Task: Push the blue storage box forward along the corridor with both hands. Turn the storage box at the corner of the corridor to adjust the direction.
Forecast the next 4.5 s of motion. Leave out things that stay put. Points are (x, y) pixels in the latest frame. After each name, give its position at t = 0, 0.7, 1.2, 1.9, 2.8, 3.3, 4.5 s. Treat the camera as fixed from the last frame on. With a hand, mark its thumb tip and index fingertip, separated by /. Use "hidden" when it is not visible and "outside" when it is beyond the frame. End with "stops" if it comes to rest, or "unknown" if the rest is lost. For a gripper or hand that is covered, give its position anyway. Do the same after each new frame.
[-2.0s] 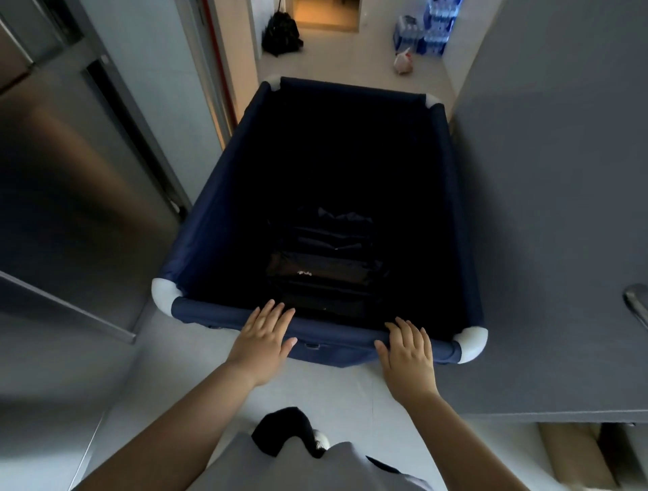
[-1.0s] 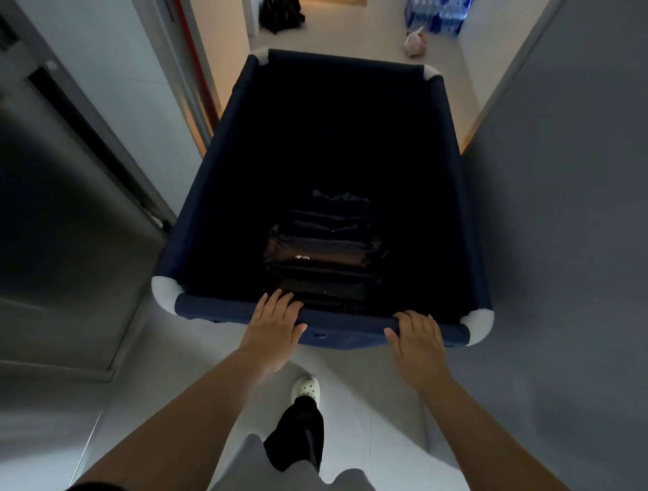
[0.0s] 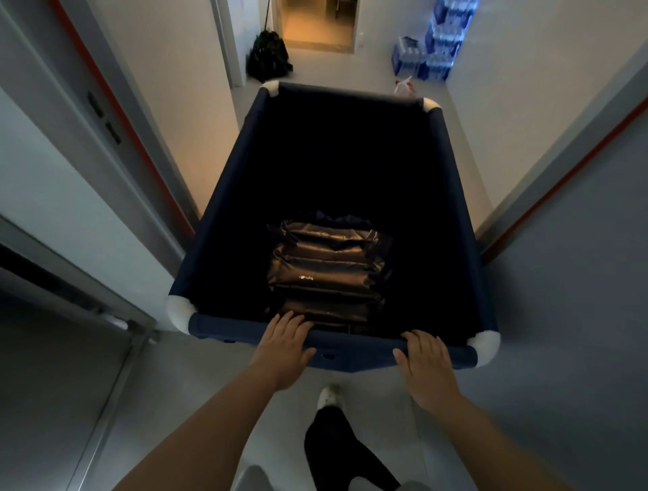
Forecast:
navy blue fabric storage cart: (339, 218) (349, 139) (351, 101) (366, 68) (376, 28) (378, 12) (367, 23)
left hand: (313, 343)/(309, 316) (327, 222)/(326, 209) (331, 172)/(334, 160) (340, 123)/(346, 114) (328, 69)/(330, 64) (337, 53)/(340, 49) (330, 78)/(343, 70)
right hand: (397, 346)/(406, 332) (390, 230)/(401, 225) (387, 173)/(401, 172) (388, 130)/(406, 130) (377, 78)/(392, 77) (370, 55)/(384, 55) (384, 70)/(396, 66)

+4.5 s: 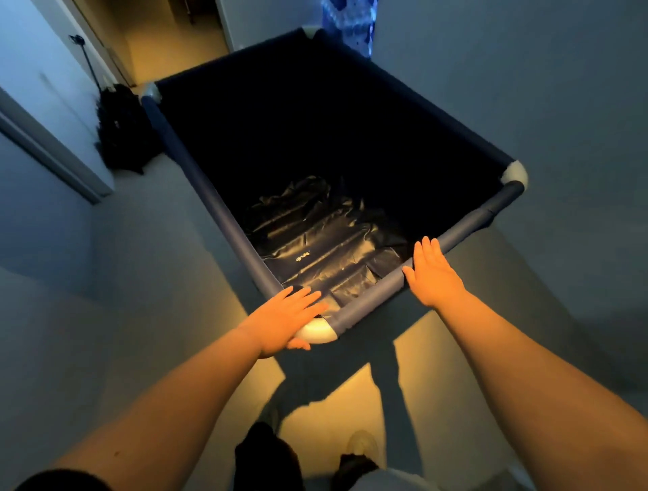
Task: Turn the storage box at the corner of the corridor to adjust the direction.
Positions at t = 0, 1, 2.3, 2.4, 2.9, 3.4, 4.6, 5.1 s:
navy blue fabric storage cart: (329, 177) (304, 198) (384, 285) (387, 290) (351, 255) (387, 205) (462, 123) (474, 134)
left hand: (313, 344)/(327, 301) (311, 341)/(335, 318) (383, 426)/(417, 406) (356, 425)/(391, 402) (319, 378)/(353, 363) (297, 269)/(321, 256) (354, 256)/(400, 247) (415, 264)/(452, 262)
right hand: (406, 265)/(421, 240) (410, 386)/(438, 353) (486, 443)/(503, 433) (464, 435)/(481, 426) (389, 384)/(410, 379) (332, 298)/(354, 283) (433, 252)/(468, 263) (486, 270)/(523, 274)

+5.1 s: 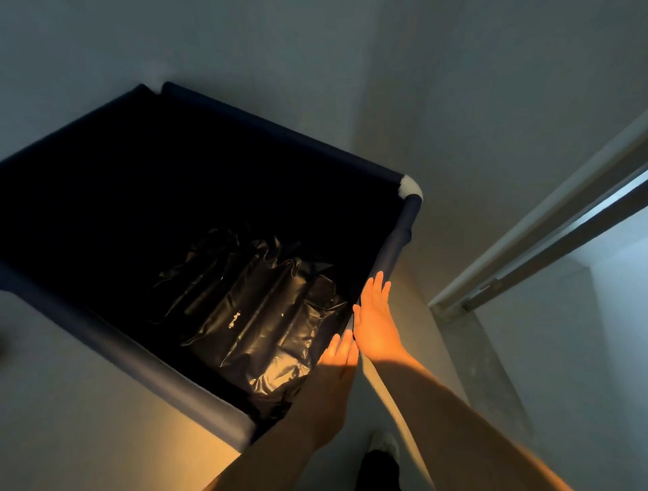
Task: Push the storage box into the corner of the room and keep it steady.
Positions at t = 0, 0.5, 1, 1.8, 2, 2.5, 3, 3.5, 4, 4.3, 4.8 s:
navy blue fabric storage cart: (202, 248) (241, 256) (221, 298) (168, 401) (138, 443) (149, 442) (253, 337) (326, 275) (353, 228) (343, 208) (318, 179)
left hand: (338, 376)/(350, 336) (368, 345)/(382, 290) (415, 339)/(395, 298) (299, 488)/(306, 434) outside/(295, 462) (323, 481)/(336, 438) (405, 387)/(407, 343) (449, 319)/(455, 286) (403, 322)/(393, 283) (325, 313)/(312, 277) (226, 274)/(222, 254)
right hand: (363, 305)/(373, 276) (374, 274)/(377, 246) (382, 281)/(372, 248) (370, 414)/(384, 375) (360, 429)/(376, 385) (384, 398)/(401, 359) (414, 336)/(431, 310) (460, 291)/(471, 278) (423, 284)/(426, 275) (372, 285)/(376, 276) (300, 245)/(317, 239)

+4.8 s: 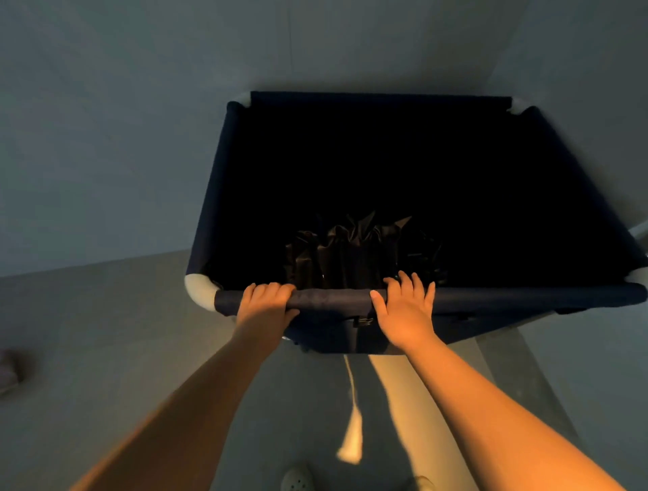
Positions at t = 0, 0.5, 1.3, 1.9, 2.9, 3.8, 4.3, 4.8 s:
navy blue fabric storage cart: (395, 213) (357, 209) (327, 236) (349, 286) (422, 253) (389, 202) (408, 214) (427, 242)
left hand: (291, 323)/(285, 299) (261, 297)/(251, 279) (233, 345)/(220, 322) (290, 423)/(260, 404) (377, 360)/(353, 317) (301, 310)/(287, 267) (323, 299)/(292, 270) (379, 343)/(331, 328)
right hand: (375, 289)/(388, 278) (338, 284)/(357, 263) (317, 316)/(329, 286) (367, 367)/(363, 332) (457, 319)/(478, 285) (389, 284)/(412, 250) (459, 272)/(491, 250) (495, 282)/(520, 254)

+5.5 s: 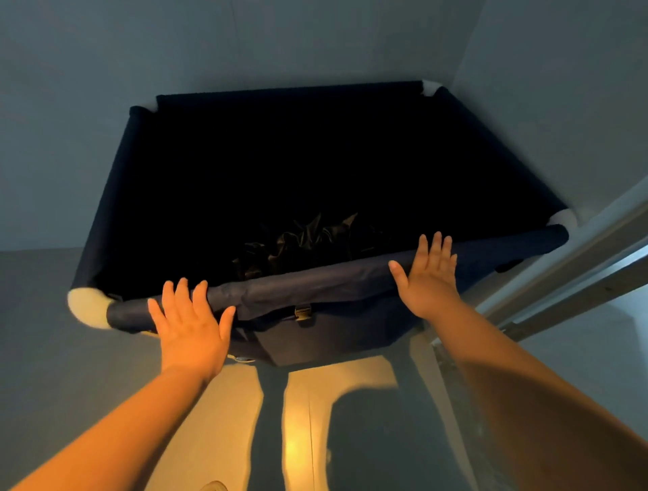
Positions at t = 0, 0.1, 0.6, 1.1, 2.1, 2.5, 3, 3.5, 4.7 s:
navy blue fabric storage cart: (309, 218) (315, 209) (301, 180) (297, 176) (319, 178) (336, 168) (353, 160) (350, 161) (336, 160)
left hand: (227, 313)/(197, 289) (224, 289)/(196, 263) (214, 249)/(190, 223) (228, 247)/(203, 221) (235, 244)/(207, 218) (238, 248)/(202, 224) (404, 239)/(385, 210) (433, 230)/(431, 206) (435, 217)/(436, 188)
right hand: (392, 262)/(424, 235) (386, 255)/(419, 230) (365, 234)/(399, 213) (369, 226)/(407, 209) (378, 224)/(406, 205) (372, 230)/(400, 205) (475, 225)/(477, 206) (507, 215)/(512, 206) (519, 217)/(513, 212)

